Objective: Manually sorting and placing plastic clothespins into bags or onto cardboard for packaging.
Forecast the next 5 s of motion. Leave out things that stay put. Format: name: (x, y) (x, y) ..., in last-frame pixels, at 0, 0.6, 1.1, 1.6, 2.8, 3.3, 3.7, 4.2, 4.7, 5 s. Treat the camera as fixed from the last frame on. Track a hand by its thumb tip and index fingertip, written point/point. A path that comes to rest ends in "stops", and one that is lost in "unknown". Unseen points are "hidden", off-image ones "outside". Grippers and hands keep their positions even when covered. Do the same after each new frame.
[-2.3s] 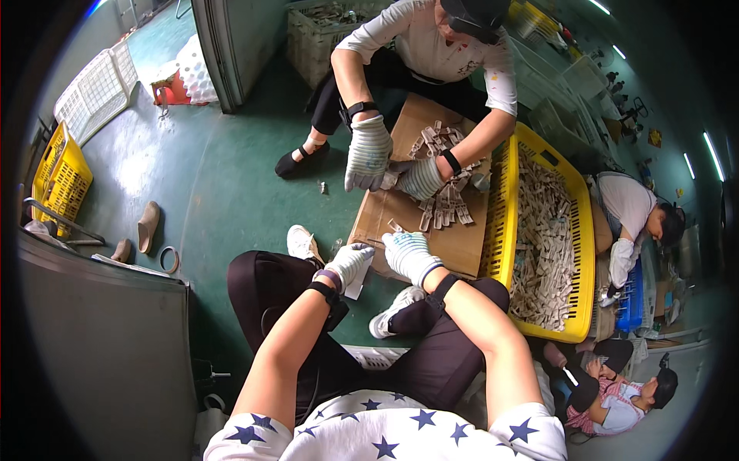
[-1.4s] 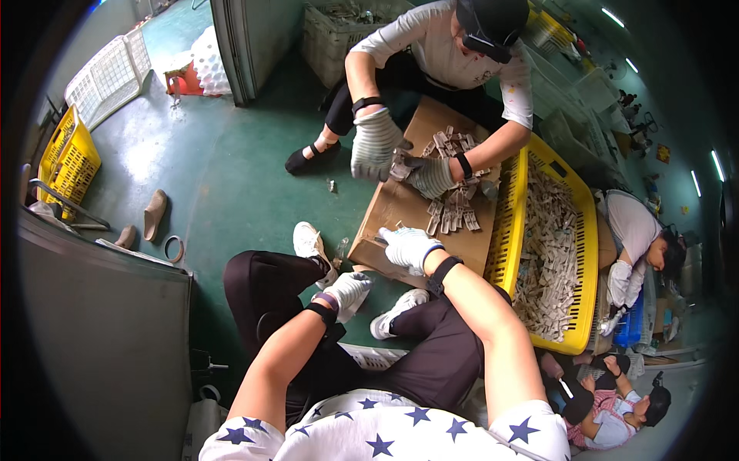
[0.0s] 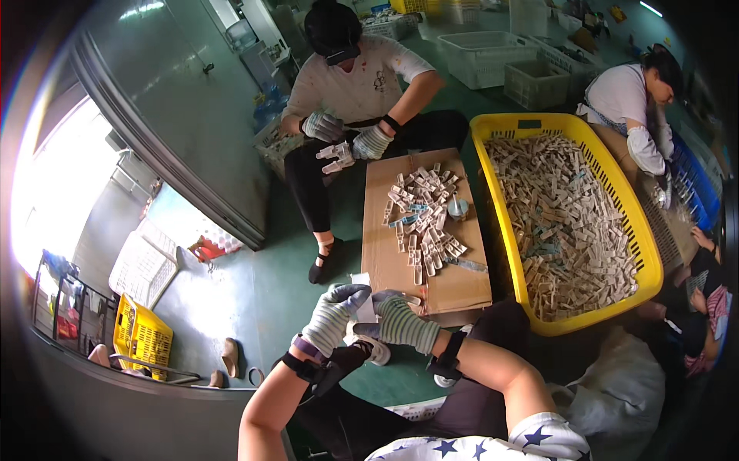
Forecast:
white tape roll: (363, 300) (355, 362) (371, 348) (378, 330) (385, 315) (381, 314) (384, 307) (388, 301) (370, 344) (379, 363)
left hand: (362, 295)/(362, 290) (343, 189)/(342, 191) (352, 183)/(355, 187) (353, 179)/(357, 182) (336, 178)/(336, 183) (333, 185)/(336, 188) (342, 173)/(341, 181) (362, 172)/(340, 169) (335, 266)/(329, 258) (364, 320)/(371, 318)
right hand: (359, 328)/(365, 311) (374, 388)/(357, 366) (383, 353)/(365, 345) (379, 337)/(370, 325) (380, 321)/(375, 311) (376, 320)/(371, 310) (380, 310)/(376, 294) (383, 310)/(379, 294) (364, 358)/(354, 349) (362, 367)/(358, 362)

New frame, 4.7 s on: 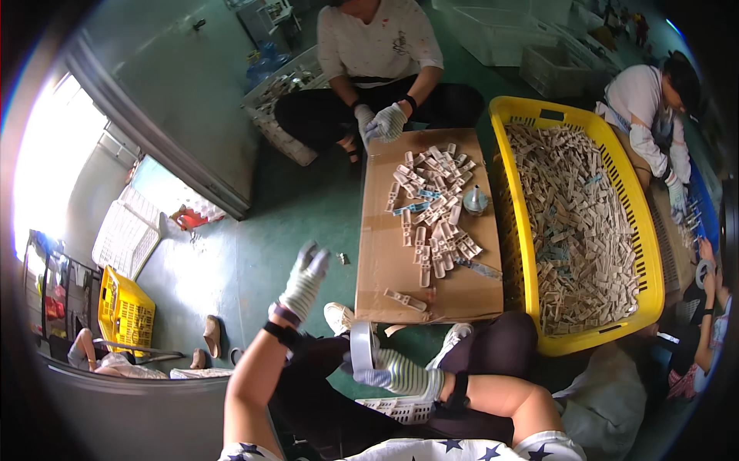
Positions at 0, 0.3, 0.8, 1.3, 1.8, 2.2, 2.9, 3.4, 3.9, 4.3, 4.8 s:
white tape roll: (363, 347) (368, 363) (385, 360) (387, 348) (375, 343) (375, 344) (356, 336) (415, 358) (407, 377) stops
white woven sack: (600, 400) (600, 400) (600, 400) (600, 400) (600, 400) (600, 400) (575, 428) (564, 428) (570, 431) (565, 437) (573, 434)
left hand: (325, 257)/(318, 244) (356, 317)/(362, 313) (370, 317)/(368, 315) (368, 337)/(373, 333) (362, 337)/(366, 324) (366, 336)/(370, 328) (356, 335)/(363, 324) (465, 390)/(479, 376) (533, 440)/(562, 423) (566, 445)/(566, 445) (586, 421)/(585, 425)
right hand: (360, 377)/(348, 363) (354, 375)/(349, 366) (372, 366)/(368, 363) (376, 351)/(370, 347) (366, 347)/(361, 344) (390, 362)/(396, 348) (495, 448)/(500, 448) (526, 445)/(546, 446) outside/(558, 460) outside (570, 451)/(585, 439)

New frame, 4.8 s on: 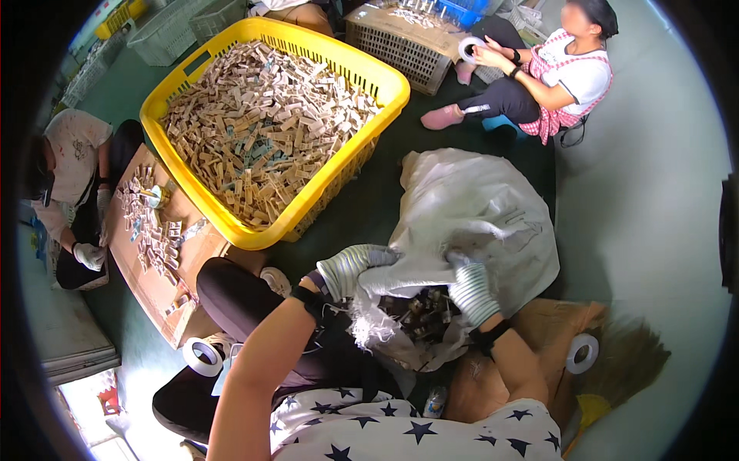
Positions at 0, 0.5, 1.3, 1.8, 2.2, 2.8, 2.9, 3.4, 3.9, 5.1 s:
pair of metal spools with spindles: hidden hidden hidden hidden hidden hidden (435, 291) (419, 289) (136, 196) (150, 172)
left hand: (390, 250)/(402, 253) (409, 271)/(406, 245) (346, 228)/(345, 223) (398, 299)/(396, 273) (298, 288)/(299, 264) (166, 368)/(163, 355) (176, 373)/(167, 359) (192, 365)/(185, 362) (194, 356)/(193, 350) (184, 363)/(181, 357)
right hand: (446, 277)/(448, 253) (458, 245)/(446, 246) (491, 233)/(483, 229) (471, 228)/(473, 215) (435, 308)/(442, 290) (431, 306)/(440, 304) (428, 308)/(433, 306) (417, 306)/(418, 307) (166, 207)/(164, 203) (154, 149)/(156, 140)

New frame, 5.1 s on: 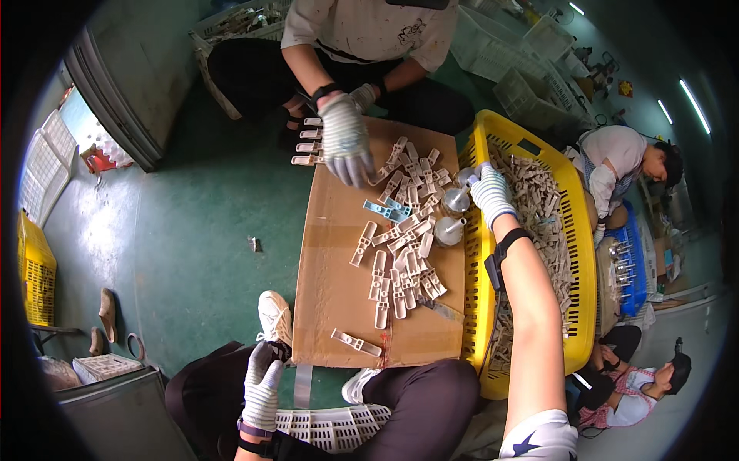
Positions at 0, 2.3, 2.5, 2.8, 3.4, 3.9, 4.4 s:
white tape roll: (301, 384) (303, 414) (302, 415) (317, 420) (341, 420) stops
left hand: (279, 366)/(270, 346) (320, 375)/(320, 371) (316, 377)/(314, 370) (310, 365)/(310, 361) (289, 345)/(293, 347) (280, 345)/(284, 348) (285, 349)/(290, 351)
right hand: (478, 177)/(483, 172) (307, 377)/(302, 371) (317, 409)/(316, 391) (495, 442)/(483, 445) (443, 457)/(443, 456) (444, 445)/(453, 441) (460, 457)/(472, 451)

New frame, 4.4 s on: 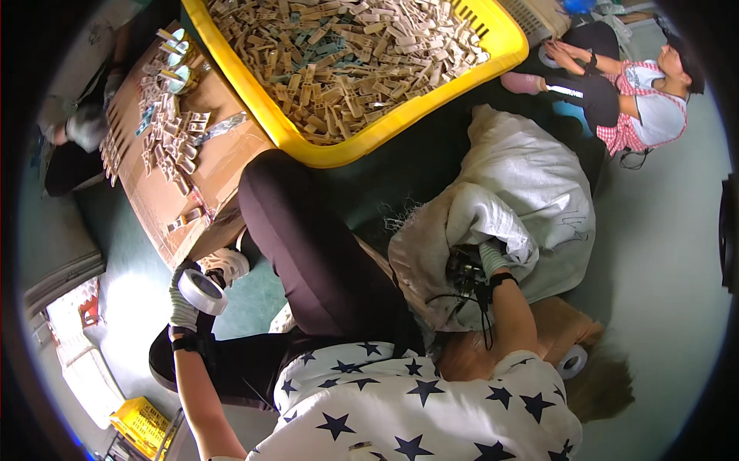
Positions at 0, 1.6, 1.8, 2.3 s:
white tape roll: (202, 292) (227, 282) (220, 289) (226, 291)
metal spool with spindle: hidden (149, 17) (171, 20) (179, 34)
left hand: (187, 270)/(193, 268) (220, 267)/(217, 256) (209, 271)/(212, 263) (218, 274)/(221, 264)
right hand: (478, 249)/(491, 234) outside (173, 4)/outside (189, 20)/(189, 12)

